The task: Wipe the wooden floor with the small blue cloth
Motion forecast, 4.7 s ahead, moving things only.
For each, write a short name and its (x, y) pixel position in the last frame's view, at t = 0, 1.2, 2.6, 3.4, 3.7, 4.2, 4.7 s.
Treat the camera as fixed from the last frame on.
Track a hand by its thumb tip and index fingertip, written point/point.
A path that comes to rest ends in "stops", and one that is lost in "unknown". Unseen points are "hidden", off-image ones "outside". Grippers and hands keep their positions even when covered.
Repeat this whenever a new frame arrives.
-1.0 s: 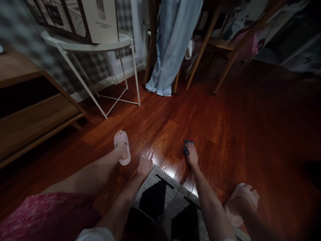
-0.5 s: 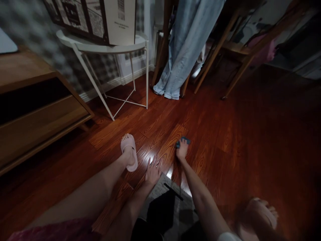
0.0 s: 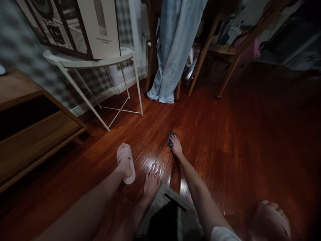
small dark blue cloth: (172, 139) (193, 167) (189, 172) (194, 171) (234, 183) (181, 171) (205, 167)
right hand: (174, 147)/(169, 138) (189, 174)/(190, 162) (181, 176)/(184, 166) (194, 180)/(190, 167) (228, 185)/(233, 178) (173, 176)/(175, 167) (197, 167)/(202, 162)

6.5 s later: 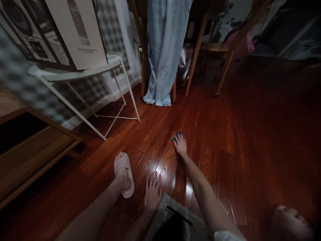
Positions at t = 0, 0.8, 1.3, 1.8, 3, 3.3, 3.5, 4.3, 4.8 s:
small dark blue cloth: (179, 137) (211, 180) (219, 180) (211, 167) (171, 166) (171, 167) (170, 165) (168, 160) (156, 153)
left hand: (158, 188)/(161, 175) (157, 187)/(160, 175) (157, 187)/(160, 175) (158, 187)/(160, 174) (163, 176)/(163, 168) (166, 167)/(165, 167) (164, 165)/(163, 165) (169, 167)/(166, 156) (154, 158)/(156, 151)
right hand: (174, 140)/(175, 137) (201, 184)/(204, 175) (217, 186)/(215, 176) (202, 167)/(208, 162) (198, 186)/(200, 175) stops

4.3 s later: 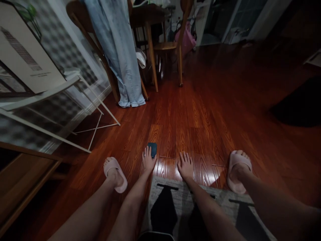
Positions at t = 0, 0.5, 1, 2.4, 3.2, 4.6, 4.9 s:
small dark blue cloth: (152, 149) (141, 147) (144, 153) (155, 155) (140, 160) (141, 170) (143, 170)
left hand: (155, 155)/(150, 147) (141, 152)/(141, 146) (142, 160)/(147, 149) (156, 163)/(158, 151) (144, 164)/(141, 156) (147, 174)/(143, 166) (147, 175)/(144, 166)
right hand: (179, 161)/(180, 153) (180, 161)/(180, 153) (180, 161)/(180, 153) (181, 161)/(180, 153) (180, 160)/(180, 152) (172, 160)/(175, 156) (167, 160)/(170, 156)

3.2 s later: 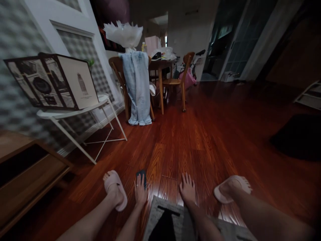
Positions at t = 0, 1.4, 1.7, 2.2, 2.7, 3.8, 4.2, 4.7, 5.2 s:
small dark blue cloth: (141, 178) (141, 189) (143, 190) (141, 195) (135, 204) (111, 185) (120, 192) (114, 189) (141, 186)
left hand: (145, 183)/(143, 174) (147, 195)/(143, 185) (147, 197)/(145, 185) (145, 204)/(144, 191) (138, 216)/(138, 199) (115, 187)/(113, 180) (124, 196)/(121, 186) (117, 194)/(116, 185) (143, 195)/(144, 182)
right hand: (182, 183)/(182, 174) (173, 183)/(176, 178) (168, 182)/(172, 178) (168, 187)/(175, 179) (156, 187)/(164, 180) (154, 195)/(152, 183) stops

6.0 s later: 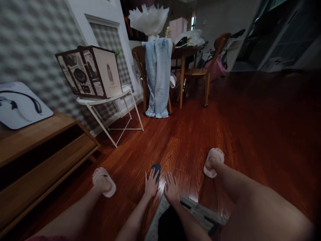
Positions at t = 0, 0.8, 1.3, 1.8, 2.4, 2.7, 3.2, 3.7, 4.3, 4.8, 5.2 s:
small dark blue cloth: (156, 172) (155, 171) (127, 164) (180, 152) (116, 155) (127, 155) (163, 162) (123, 169) (155, 160) (153, 173) (153, 174)
left hand: (156, 181)/(159, 170) (155, 181)/(158, 169) (131, 166)/(128, 160) (181, 160)/(183, 153) (122, 154)/(118, 152) (132, 155)/(128, 153) (164, 170)/(167, 161) (127, 170)/(123, 166) (156, 167)/(157, 158) (157, 178)/(154, 169) (140, 183)/(138, 174)

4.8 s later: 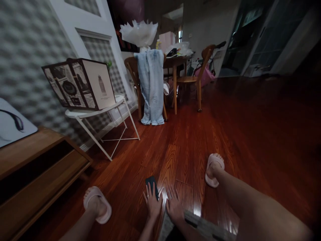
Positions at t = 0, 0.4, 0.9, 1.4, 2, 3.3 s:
small dark blue cloth: (152, 187) (152, 189) (148, 189) (157, 182) (166, 168) (153, 185)
left hand: (156, 193)/(153, 183) (138, 201)/(135, 190) stops
right hand: (168, 200)/(164, 187) (166, 199)/(163, 185) (145, 199)/(145, 188) (157, 192)/(152, 179) (166, 173)/(162, 164) (158, 193)/(148, 184)

